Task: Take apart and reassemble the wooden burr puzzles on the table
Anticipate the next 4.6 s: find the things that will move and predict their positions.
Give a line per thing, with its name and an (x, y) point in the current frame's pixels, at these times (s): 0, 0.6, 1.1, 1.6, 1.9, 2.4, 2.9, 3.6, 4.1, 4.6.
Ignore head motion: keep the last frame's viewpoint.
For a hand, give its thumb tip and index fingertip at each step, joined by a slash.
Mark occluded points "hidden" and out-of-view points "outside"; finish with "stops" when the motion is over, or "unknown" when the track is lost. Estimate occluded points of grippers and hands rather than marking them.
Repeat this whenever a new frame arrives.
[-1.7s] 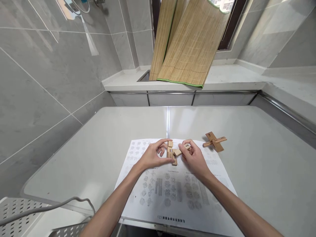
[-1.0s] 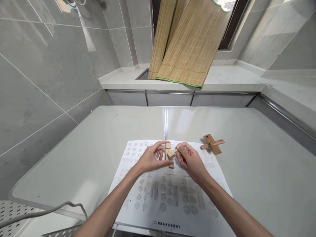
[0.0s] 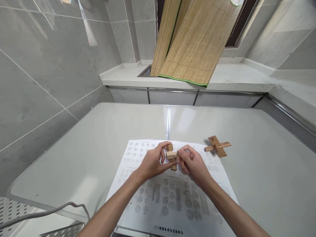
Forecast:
light wooden notched puzzle block: (170, 149) (172, 158) (170, 152) (173, 152) (174, 154) (162, 143) (163, 144) (168, 148) (170, 153) (173, 152)
light wooden notched puzzle block: (172, 155) (177, 156) (168, 154) (169, 153) (170, 151) (161, 141) (162, 141) (167, 145) (168, 150) (168, 148)
light wooden notched puzzle block: (174, 167) (174, 167) (174, 167) (174, 167) (174, 164) (174, 161) (176, 152) stops
left hand: (175, 163)/(171, 145) (174, 160)/(178, 151) (171, 154)/(172, 150) (177, 156)/(174, 151) (185, 171)/(176, 150) (170, 149)/(161, 138) (173, 152)/(163, 140) (174, 158)/(169, 142) (175, 161)/(174, 146) (179, 167)/(175, 145)
right hand: (179, 149)/(182, 157) (180, 150)/(181, 159) (178, 153)/(178, 158) (176, 151)/(177, 156) (178, 149)/(178, 156) (172, 166)/(175, 156) (178, 156)/(176, 155) (179, 154)/(174, 150) (179, 156)/(172, 153) (178, 150)/(178, 158)

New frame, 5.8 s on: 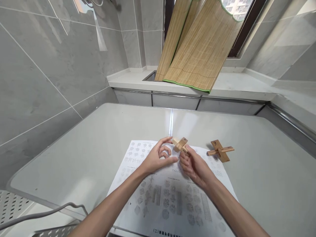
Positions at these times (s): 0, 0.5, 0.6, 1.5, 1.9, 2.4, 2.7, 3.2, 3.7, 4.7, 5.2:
light wooden notched puzzle block: (180, 145) (204, 145) stops
light wooden notched puzzle block: (179, 145) (205, 145) (207, 148) stops
light wooden notched puzzle block: (182, 144) (202, 146) stops
left hand: (178, 160)/(173, 138) (170, 146)/(169, 139) (169, 145)/(169, 141) (146, 135)/(147, 143) (139, 136)/(138, 144) (140, 137)/(138, 146) (140, 137)/(138, 147) (140, 138)/(138, 147) (139, 138)/(137, 148) stops
right hand: (185, 144)/(185, 158) (202, 143)/(198, 150) (197, 142)/(195, 149) (178, 152)/(180, 166) (178, 153)/(179, 166) (179, 152)/(182, 168) stops

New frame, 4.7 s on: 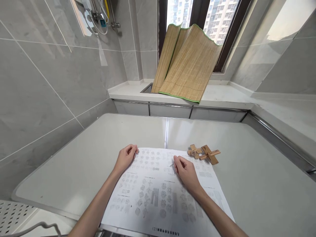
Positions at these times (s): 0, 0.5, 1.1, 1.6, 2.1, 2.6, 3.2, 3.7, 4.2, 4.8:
flat brown slotted puzzle slat: (210, 155) (210, 155) (210, 155) (210, 155) (211, 152) (210, 147) (181, 156) (176, 155) (175, 152) (173, 152)
flat brown slotted puzzle slat: (209, 155) (209, 155) (209, 155) (209, 155) (209, 150) (210, 148) (182, 155) (176, 153) (175, 153) (173, 153)
flat brown slotted puzzle slat: (209, 154) (209, 154) (209, 154) (209, 154) (209, 150) (210, 147) (181, 155) (176, 154) (175, 152) (172, 153)
left hand: (138, 145)/(137, 154) (137, 146)/(137, 154) (137, 145)/(136, 153) (138, 144)/(137, 153) (138, 145)/(137, 153) (139, 146)/(137, 155) (185, 173)/(190, 157) (184, 169)/(182, 152) (185, 169)/(176, 145) (185, 166)/(171, 146)
right hand: (174, 156)/(178, 170) (175, 156)/(179, 169) (179, 152)/(181, 164) (211, 146)/(205, 162) (212, 149)/(213, 161) (203, 146)/(206, 159) (183, 164)/(195, 177) (182, 154)/(185, 169) (181, 153)/(183, 164) (185, 150)/(186, 164)

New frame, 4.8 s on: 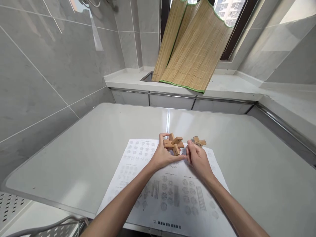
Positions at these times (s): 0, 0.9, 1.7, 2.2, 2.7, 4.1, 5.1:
flat brown slotted puzzle slat: (174, 144) (180, 144) (176, 140) (182, 138) (173, 149) (164, 149) (164, 149)
flat brown slotted puzzle slat: (174, 145) (178, 149) (175, 145) (164, 133) (159, 132) (182, 147) (189, 152)
flat brown slotted puzzle slat: (174, 144) (176, 146) (174, 146) (164, 137) (159, 133) (179, 145) (177, 143)
left hand: (187, 158)/(172, 137) (191, 165)/(178, 141) (187, 157)/(176, 140) (165, 135)/(169, 136) (151, 127)/(165, 129) (192, 162)/(182, 143) (179, 142)/(186, 152)
right hand: (188, 141)/(189, 156) (185, 144)/(183, 145) (182, 145)/(180, 140) (184, 144)/(185, 140) (175, 152)/(176, 149) (184, 151)/(180, 142) (181, 148)/(178, 146)

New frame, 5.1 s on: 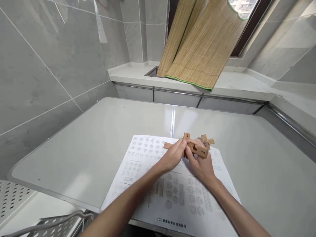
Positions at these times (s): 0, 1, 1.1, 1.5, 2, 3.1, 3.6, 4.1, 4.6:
flat brown slotted puzzle slat: (169, 146) (169, 146) (169, 146) (169, 146) (173, 153) (176, 153) (175, 154) (143, 139) (140, 137)
flat brown slotted puzzle slat: (197, 150) (196, 151) (198, 152) (192, 144) (189, 147) (182, 154) (182, 153) (146, 138) (143, 137)
flat brown slotted puzzle slat: (185, 140) (179, 137) (177, 136) (173, 134) (168, 135) (172, 148) (171, 156) hidden hidden
left hand: (187, 140)/(193, 150) (183, 140)/(187, 139) unknown
right hand: (187, 146)/(185, 144) (187, 147)/(185, 143) (189, 148)/(185, 145) (188, 144)/(183, 145) (184, 144)/(181, 151) (184, 149)/(182, 143) (186, 151)/(182, 143) (185, 151)/(181, 146) (183, 149)/(181, 147)

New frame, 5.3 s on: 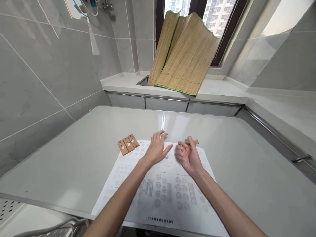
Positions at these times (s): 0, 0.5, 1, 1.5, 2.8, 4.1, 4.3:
light wooden notched puzzle block: (191, 141) (186, 139) (176, 144) (173, 138) (169, 136) (170, 136) (172, 137)
light wooden notched puzzle block: (195, 142) (189, 138) (178, 141) (175, 141) (171, 141) (172, 139) (173, 140)
light wooden notched puzzle block: (189, 142) (184, 139) (175, 144) (173, 140) (176, 145) (170, 157) (170, 157)
left hand: (171, 145)/(169, 135) (173, 144)/(173, 140) (174, 140)/(182, 144) (175, 143)/(178, 137) (172, 139)/(174, 134) (169, 135)/(175, 134) (175, 141)/(177, 135)
right hand: (189, 135)/(180, 144) (184, 139)/(186, 146) (178, 145)/(180, 157) (172, 146)/(174, 155) (172, 144)/(167, 143) (173, 144)/(171, 142) (175, 142)/(172, 143)

